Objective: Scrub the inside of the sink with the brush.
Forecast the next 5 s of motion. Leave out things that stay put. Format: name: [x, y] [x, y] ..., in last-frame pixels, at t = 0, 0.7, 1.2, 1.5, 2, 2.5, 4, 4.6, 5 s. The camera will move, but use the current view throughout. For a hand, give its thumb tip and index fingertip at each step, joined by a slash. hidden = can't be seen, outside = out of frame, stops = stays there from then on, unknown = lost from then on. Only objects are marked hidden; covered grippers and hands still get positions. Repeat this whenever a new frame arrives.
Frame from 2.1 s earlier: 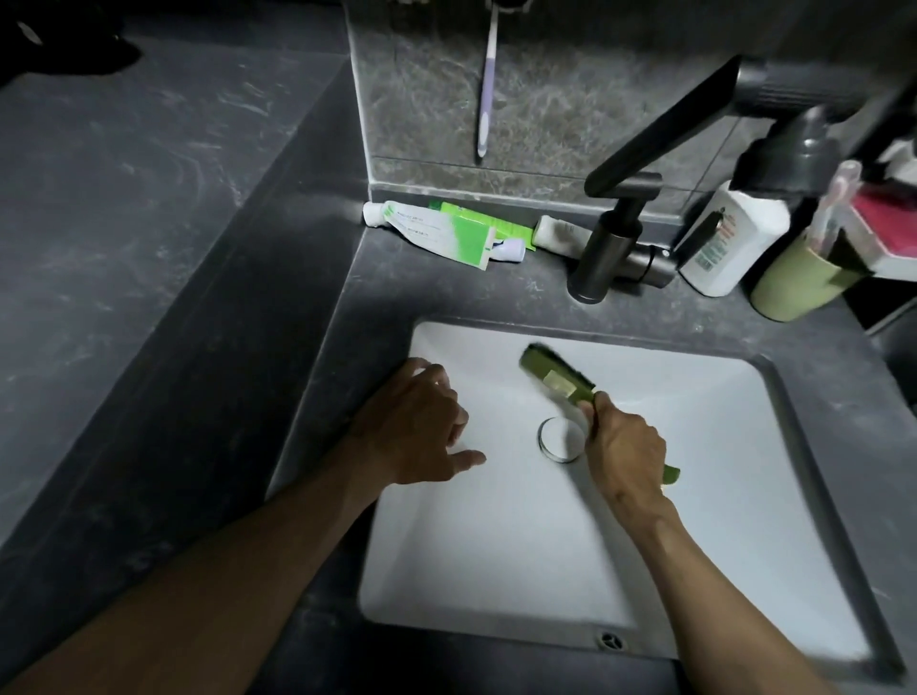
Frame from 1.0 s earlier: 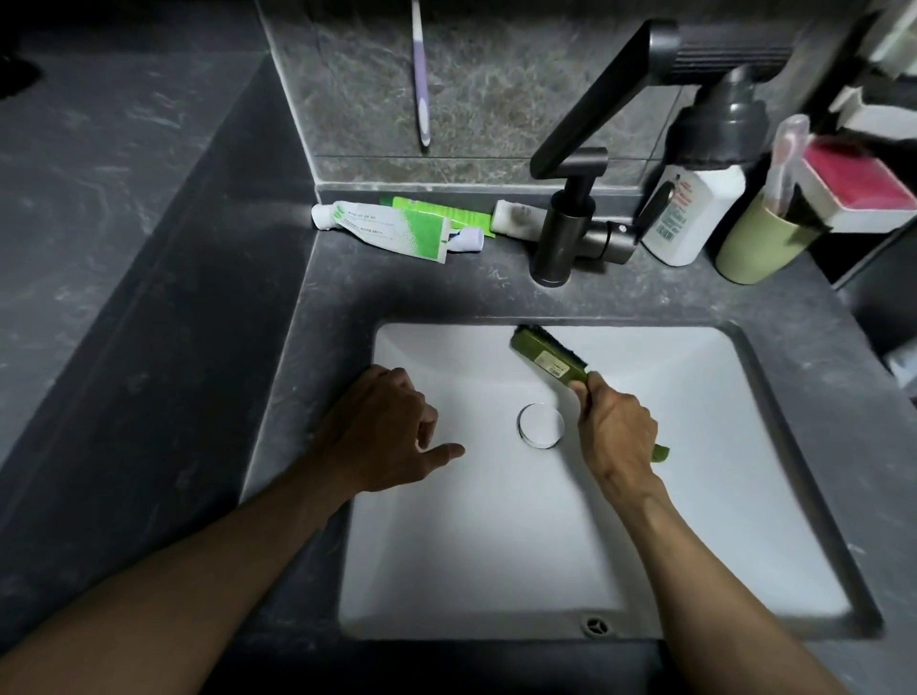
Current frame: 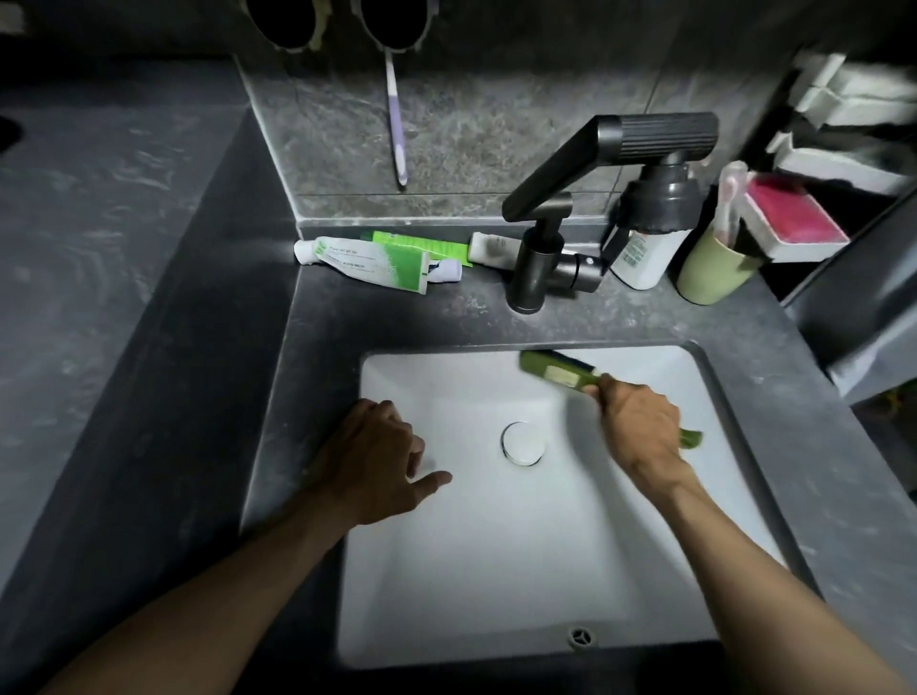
green scrub brush: [590, 385] [530, 389] [530, 395] [591, 403] [600, 406] [610, 423] [585, 401] [551, 390] [525, 411]
left hand: [452, 473]/[402, 471] [450, 465]/[402, 471] [450, 463]/[403, 469] [451, 459]/[405, 466] [451, 458]/[405, 466] [449, 458]/[403, 465] [488, 388]/[549, 338] [518, 371]/[564, 329] [515, 360]/[567, 330]
right hand: [597, 381]/[610, 392] [541, 383]/[542, 389] [552, 393]/[542, 390] [610, 393]/[602, 394] [615, 393]/[610, 395] [619, 426]/[631, 453] [582, 405]/[573, 405] [555, 382]/[543, 378] [527, 403]/[519, 410]

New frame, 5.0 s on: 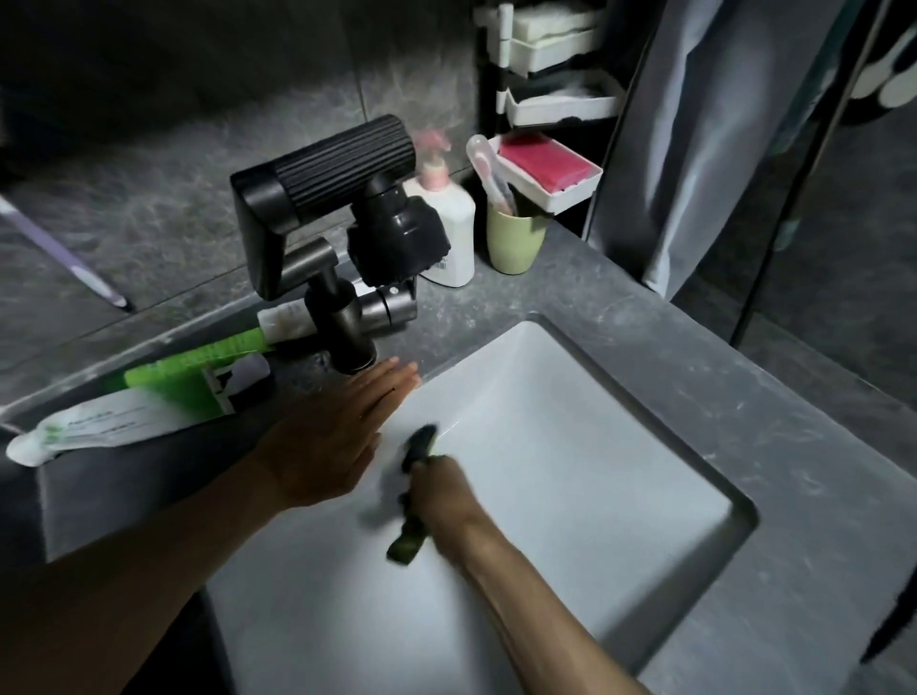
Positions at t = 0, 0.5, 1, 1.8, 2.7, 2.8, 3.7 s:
green scrub brush: [414, 476] [481, 394] [478, 384] [525, 424] [553, 374] [561, 359] [537, 402]
left hand: [376, 430]/[410, 371] [387, 427]/[412, 372] [354, 417]/[411, 371] [351, 416]/[409, 371] [343, 418]/[407, 372] stops
right hand: [412, 466]/[408, 479] [471, 390]/[462, 393] [472, 385]/[471, 379] [544, 446]/[523, 406] [574, 374]/[555, 367] [583, 362]/[556, 341] [544, 403]/[525, 383]

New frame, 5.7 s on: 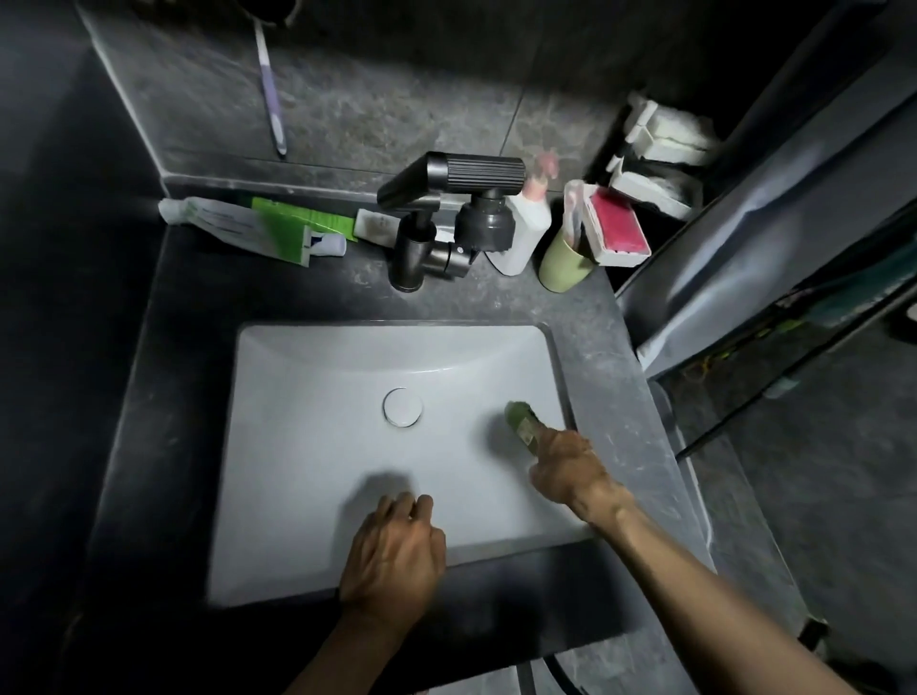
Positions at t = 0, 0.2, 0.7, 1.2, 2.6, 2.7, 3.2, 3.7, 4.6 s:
green scrub brush: [536, 437] [540, 459] [499, 451] [502, 426] [368, 382] [412, 379] [384, 376] [363, 380] [334, 379]
left hand: [425, 533]/[424, 537] [427, 530]/[424, 532] [517, 452]/[506, 470] [414, 484]/[413, 475] [301, 472]/[277, 487] stops
right hand: [542, 455]/[535, 419] [552, 477]/[554, 469] [505, 480]/[495, 480] [507, 440]/[509, 434] [382, 375]/[363, 370] [423, 369]/[409, 363] [394, 376]/[380, 371] [366, 378]/[374, 376] [338, 376]/[352, 388]

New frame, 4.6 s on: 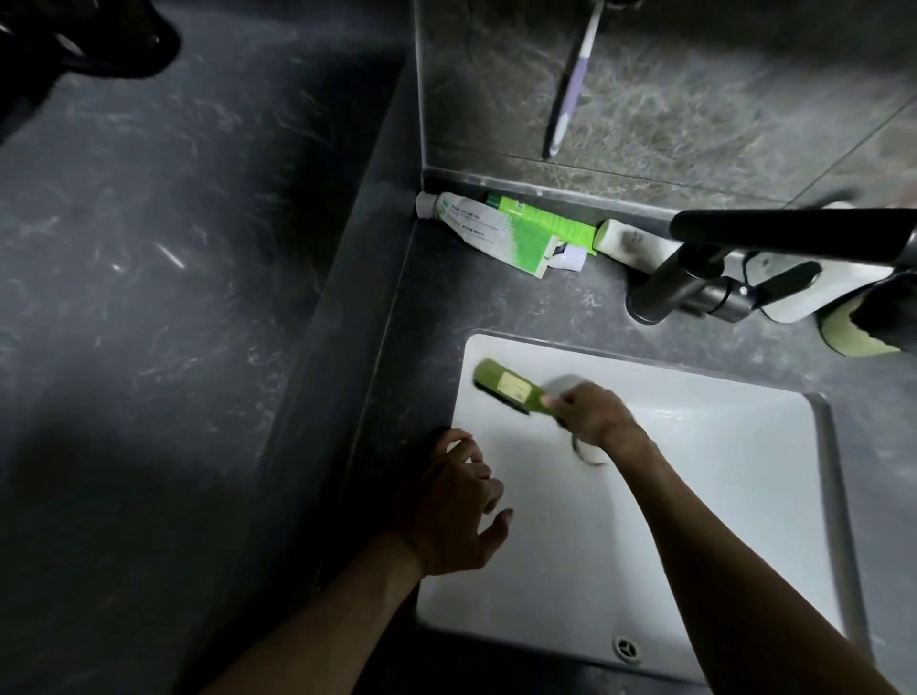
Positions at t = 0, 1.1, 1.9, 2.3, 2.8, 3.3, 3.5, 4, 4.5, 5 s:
green scrub brush: [539, 401] [505, 445] [509, 453] [487, 452] [486, 445] [487, 478] [487, 482] [492, 475] [513, 503] [582, 493]
left hand: [515, 508]/[484, 513] [510, 507]/[478, 517] [493, 536]/[467, 537] [485, 578]/[461, 582] [483, 577]/[460, 591] [480, 572]/[457, 588] [472, 565]/[465, 542] [463, 543]/[436, 457] stops
right hand: [546, 401]/[554, 414] [518, 449]/[501, 419] [522, 455]/[499, 424] [497, 457]/[475, 418] [496, 462]/[478, 410] [504, 489]/[472, 437] [507, 494]/[476, 443] [503, 480]/[479, 433] [524, 516]/[498, 475] [590, 511]/[569, 470]

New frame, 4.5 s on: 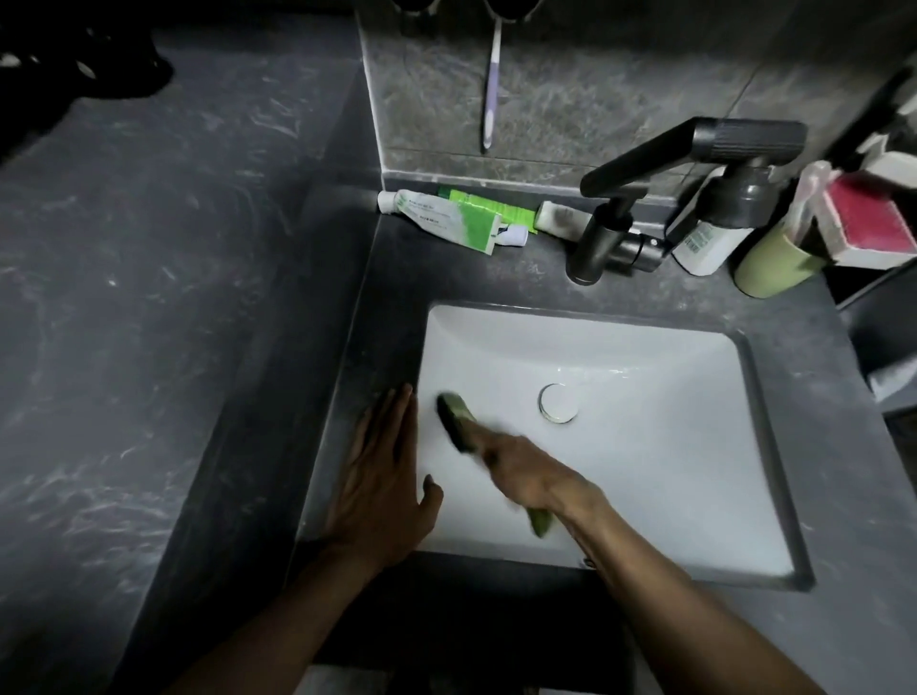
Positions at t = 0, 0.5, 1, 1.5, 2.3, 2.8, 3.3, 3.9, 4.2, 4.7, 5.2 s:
green scrub brush: [480, 446] [544, 437] [548, 418] [514, 408] [520, 473] [567, 477] [492, 458] [487, 484] [554, 456] [501, 503] [498, 506]
left hand: [436, 479]/[406, 395] [432, 477]/[407, 393] [430, 478]/[407, 394] [431, 475]/[406, 392] [421, 459]/[407, 396] [410, 456]/[402, 398] [413, 454]/[404, 396] stops
right hand: [490, 455]/[466, 424] [551, 451]/[532, 421] [553, 431]/[536, 401] [516, 421]/[499, 389] [539, 483]/[489, 453] [574, 476]/[593, 498] [490, 452]/[522, 474] [491, 480]/[521, 503] [558, 451]/[569, 453] [524, 500]/[541, 508] [506, 507]/[534, 521]

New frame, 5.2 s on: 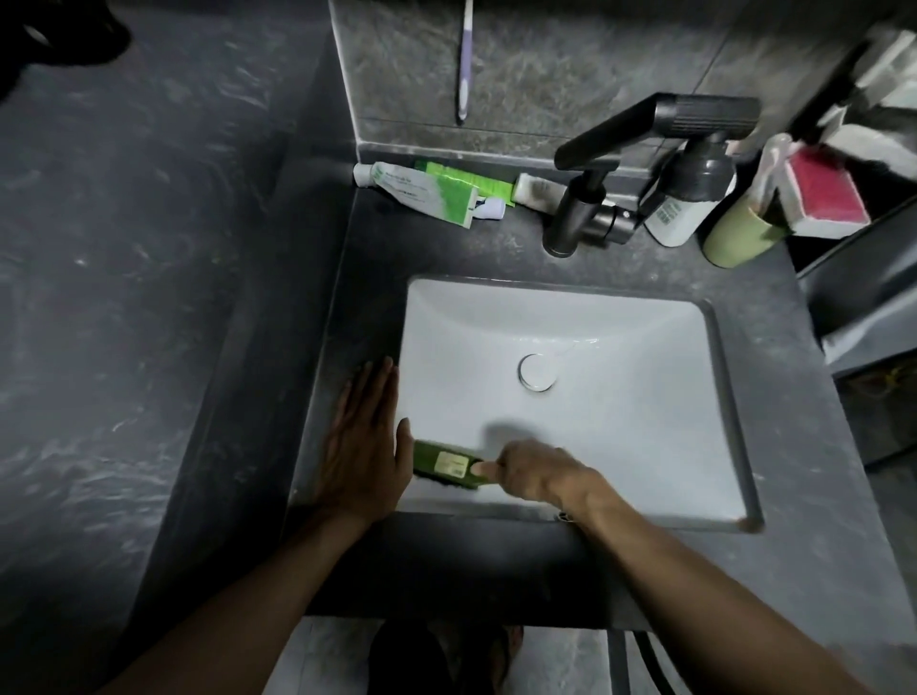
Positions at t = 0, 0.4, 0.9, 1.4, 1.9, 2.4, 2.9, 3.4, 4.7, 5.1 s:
green scrub brush: [479, 470] [554, 453] [500, 456] [452, 467] [446, 460] [445, 395] [466, 373] [456, 446] [438, 408] [428, 366]
left hand: [403, 422]/[388, 368] [403, 423]/[388, 371] [404, 420]/[390, 371] [405, 482]/[371, 416] [425, 496]/[368, 418] [428, 493]/[370, 418] [427, 493]/[369, 419] [428, 492]/[370, 417] [398, 478]/[370, 419] [374, 481]/[368, 424]
right hand: [486, 470]/[513, 483] [550, 451]/[588, 460] [498, 454]/[534, 467] [445, 465]/[474, 483] [444, 458]/[465, 466] [442, 385]/[459, 383] [468, 368]/[484, 372] [458, 439]/[475, 438] [438, 405]/[427, 375] [429, 373]/[424, 347]

